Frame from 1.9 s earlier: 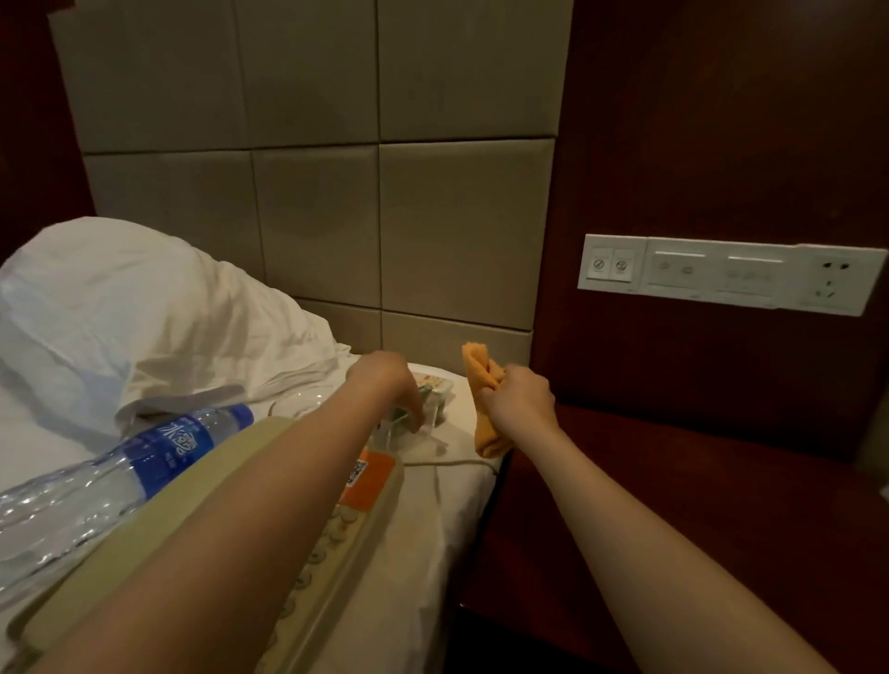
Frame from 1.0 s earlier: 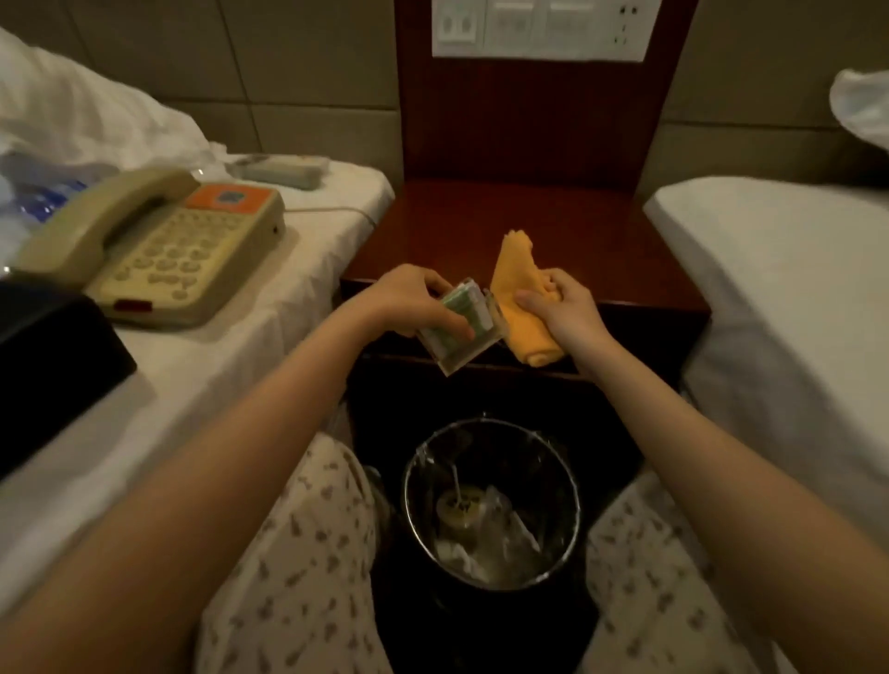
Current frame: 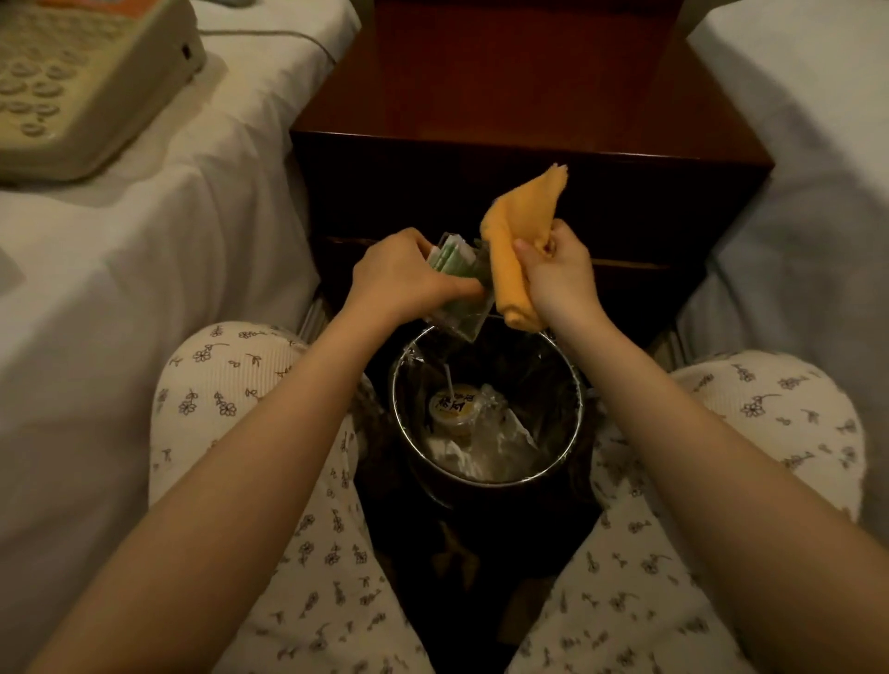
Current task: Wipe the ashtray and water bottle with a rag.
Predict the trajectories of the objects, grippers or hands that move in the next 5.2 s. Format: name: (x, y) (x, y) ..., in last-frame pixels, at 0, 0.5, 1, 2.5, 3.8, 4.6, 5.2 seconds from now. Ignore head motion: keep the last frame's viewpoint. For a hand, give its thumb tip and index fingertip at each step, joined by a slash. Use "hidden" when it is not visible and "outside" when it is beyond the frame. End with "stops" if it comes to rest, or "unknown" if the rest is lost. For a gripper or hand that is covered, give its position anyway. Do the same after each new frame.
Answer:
orange rag: (517, 243) (491, 269) (513, 287) (538, 279) (551, 279) (399, 91) outside
clear acrylic holder with green cards: (460, 285) (440, 276) (460, 303) (462, 283) (446, 280) (369, 43) outside
left hand: (482, 284)/(440, 256) (463, 248)/(430, 233) (483, 261)/(454, 246) (476, 261)/(438, 287) (467, 272)/(419, 275) (370, 33)/(330, 44) outside
right hand: (519, 236)/(521, 224) (492, 262)/(499, 238) (511, 279)/(497, 277) (535, 283)/(554, 263) (556, 282)/(558, 269) (369, 96)/(408, 83) outside

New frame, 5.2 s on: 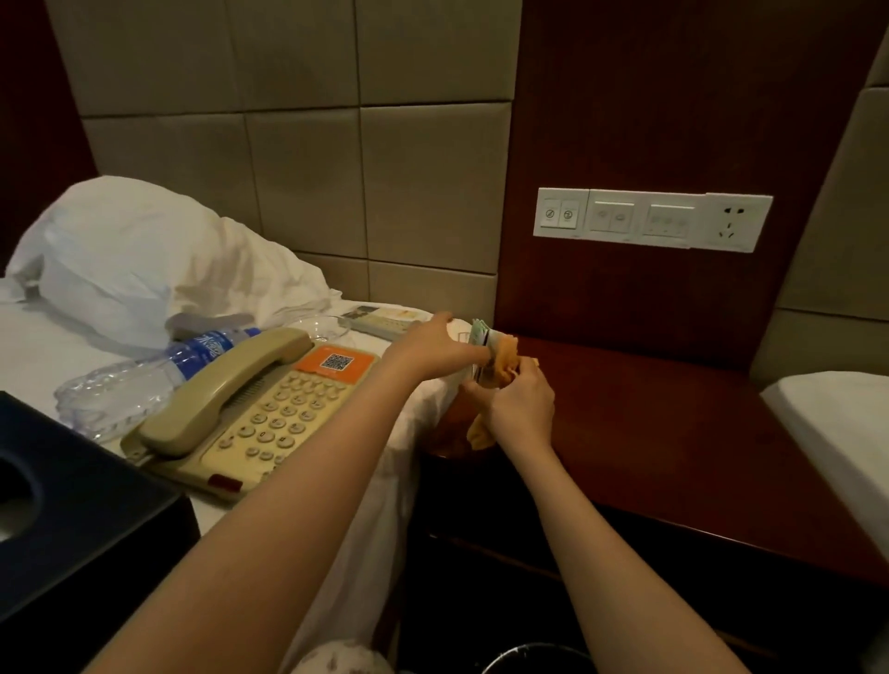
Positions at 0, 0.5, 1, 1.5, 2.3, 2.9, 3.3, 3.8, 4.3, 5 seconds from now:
orange rag: (499, 375) (487, 350) (462, 323) (420, 318) (412, 328) (409, 323) (412, 323) (442, 319) (582, 447) (622, 645)
clear acrylic holder with green cards: (479, 347) (450, 329) (425, 308) (382, 311) (379, 331) (369, 330) stops
round glass ashtray: (320, 328) (320, 328) (320, 328) (320, 328) (320, 328) (296, 309) (280, 296) (389, 266) (550, 462) outside
left hand: (485, 351)/(454, 315) (481, 327)/(437, 323) (434, 333)/(420, 297) (400, 328)/(361, 301) (369, 310)/(346, 310) (324, 342)/(319, 327) (310, 313)/(314, 301) (394, 288)/(404, 282) (555, 468)/(541, 384) (503, 551)/(537, 580)
right hand: (462, 375)/(498, 368) (458, 359)/(491, 330) (435, 333)/(459, 307) (431, 321)/(434, 309) (413, 331)/(418, 325) (409, 327)/(411, 317) (417, 325)/(416, 315) (445, 278)/(444, 300) (585, 422)/(578, 437) (605, 616)/(607, 611)

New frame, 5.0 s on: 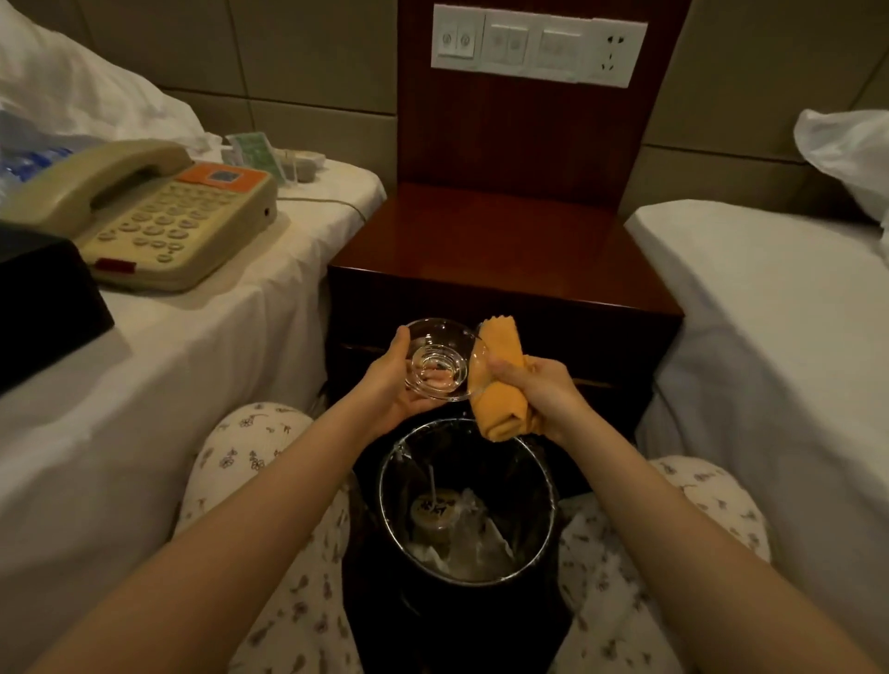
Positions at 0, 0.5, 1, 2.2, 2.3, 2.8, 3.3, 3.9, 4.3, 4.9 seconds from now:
orange rag: (499, 379) (452, 415) (459, 418) (462, 436) (479, 434) (449, 412) (510, 386) (497, 401) (486, 395) (451, 434)
round glass ashtray: (440, 360) (440, 426) (440, 434) (440, 431) (447, 427) (442, 422) (459, 387) (462, 421) (460, 431) (435, 408)
left hand: (407, 329)/(437, 353) (424, 367)/(459, 388) (427, 377)/(455, 394) (421, 390)/(452, 407) (421, 389)/(448, 410) (429, 385)/(448, 402) (423, 364)/(443, 377) (445, 383)/(454, 400) (443, 392)/(455, 406) (430, 405)/(430, 402)
right hand: (486, 357)/(490, 364) (451, 397)/(447, 384) (439, 401)/(441, 395) (457, 428)/(449, 425) (488, 423)/(479, 413) (438, 446)/(436, 414) (478, 372)/(490, 368) (496, 384)/(493, 379) (484, 380)/(479, 377) (455, 419)/(462, 396)

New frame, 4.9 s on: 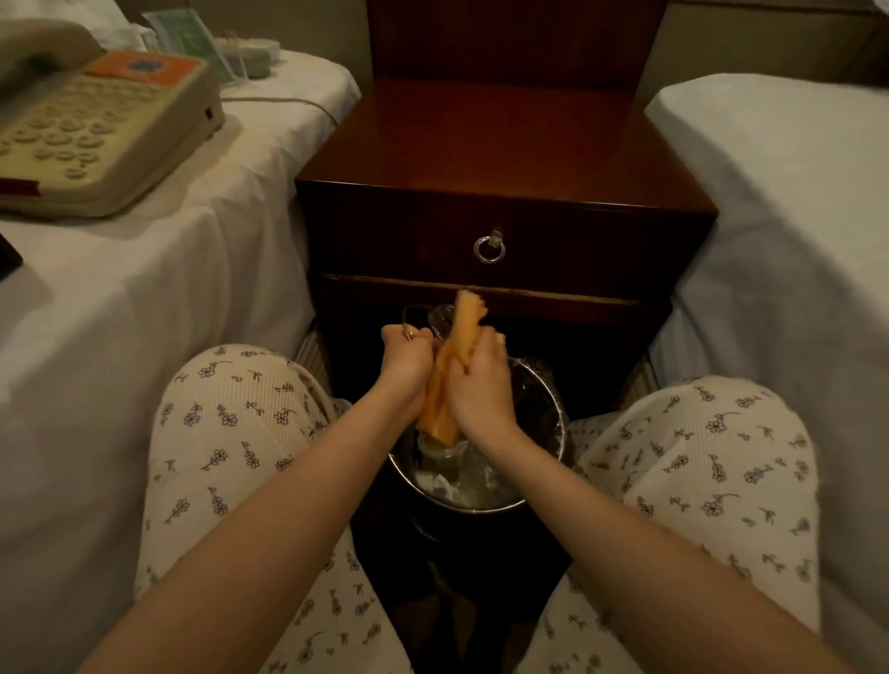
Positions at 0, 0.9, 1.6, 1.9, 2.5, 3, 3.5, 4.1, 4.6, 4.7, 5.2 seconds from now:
orange rag: (453, 364) (500, 361) (495, 321) (469, 233) (281, 23) (230, 2) (215, 5) (146, 4) outside outside (350, 44)
round glass ashtray: (432, 338) (484, 330) (463, 283) (428, 193) outside outside (120, 49) (114, 38) stops
left hand: (428, 334)/(428, 331) (470, 347)/(472, 348) (438, 300)/(463, 283) (406, 187)/(396, 171) outside outside (60, 42)/(56, 63) outside outside outside outside
right hand: (456, 348)/(463, 323) (508, 347)/(485, 349) (493, 261)/(468, 279) (454, 188)/(448, 212) outside/(262, 4) outside outside outside outside outside outside

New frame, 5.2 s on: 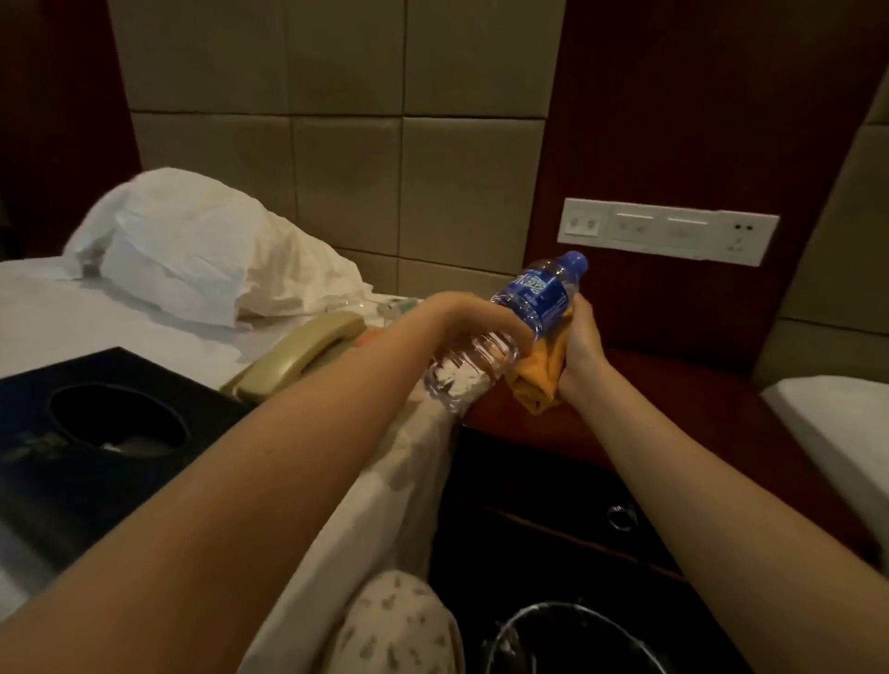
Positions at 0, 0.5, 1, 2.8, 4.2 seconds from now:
orange rag: (540, 367) (654, 541) (699, 519) (749, 598) (660, 666)
water bottle with blue label: (503, 332) (600, 521) (616, 582) (666, 652) (636, 586)
left hand: (528, 348)/(512, 344) (619, 547)/(608, 541) (656, 621)/(637, 608) outside (658, 595)/(653, 565)
right hand: (564, 285)/(525, 295) (649, 463)/(622, 487) (713, 478)/(704, 498) (692, 551)/(687, 555) (595, 565)/(601, 595)

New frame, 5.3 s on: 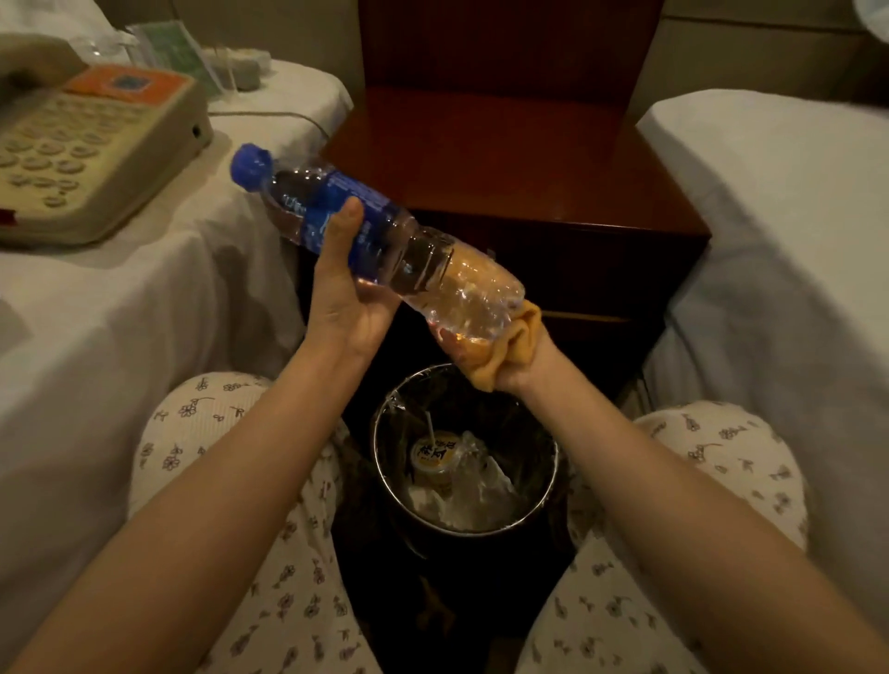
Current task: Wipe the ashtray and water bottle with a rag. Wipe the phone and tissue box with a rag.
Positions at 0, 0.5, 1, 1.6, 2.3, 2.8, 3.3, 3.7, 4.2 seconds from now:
orange rag: (497, 338) (521, 308) (449, 280) (487, 303) (491, 359) (435, 283) (340, 99) outside outside
water bottle with blue label: (382, 246) (399, 237) (395, 259) (411, 285) (392, 270) (385, 271) (283, 54) outside outside
left hand: (376, 211)/(388, 199) (448, 239)/(405, 209) (424, 243)/(404, 238) (424, 293)/(428, 258) (382, 243)/(395, 214) (435, 214)/(383, 207) outside/(318, 60) outside outside
right hand: (472, 289)/(457, 303) (514, 275)/(485, 275) (423, 310)/(446, 263) (467, 281)/(458, 298) (447, 319)/(441, 327) (378, 286)/(379, 275) (274, 7)/(280, 66) outside outside

